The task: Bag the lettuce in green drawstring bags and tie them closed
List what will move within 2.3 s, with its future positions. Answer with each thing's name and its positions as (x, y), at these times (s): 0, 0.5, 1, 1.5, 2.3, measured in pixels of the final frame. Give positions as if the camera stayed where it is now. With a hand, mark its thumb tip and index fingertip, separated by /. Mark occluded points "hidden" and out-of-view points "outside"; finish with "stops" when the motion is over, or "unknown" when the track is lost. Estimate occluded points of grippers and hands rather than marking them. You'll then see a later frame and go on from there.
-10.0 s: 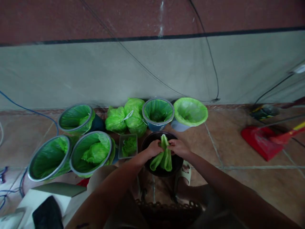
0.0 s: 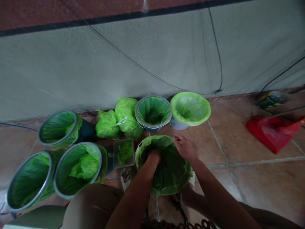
dark round waste bin: (164, 167) (165, 167) (163, 165) (162, 165) (160, 163)
left hand: (164, 155)/(162, 154) (154, 137)/(154, 138) (151, 143)/(149, 132) (152, 132)/(154, 134) (149, 141)/(146, 130)
right hand: (174, 139)/(173, 136) (166, 136)/(164, 140) (173, 141)/(170, 142) (168, 134)/(164, 133) (172, 138)/(170, 140)

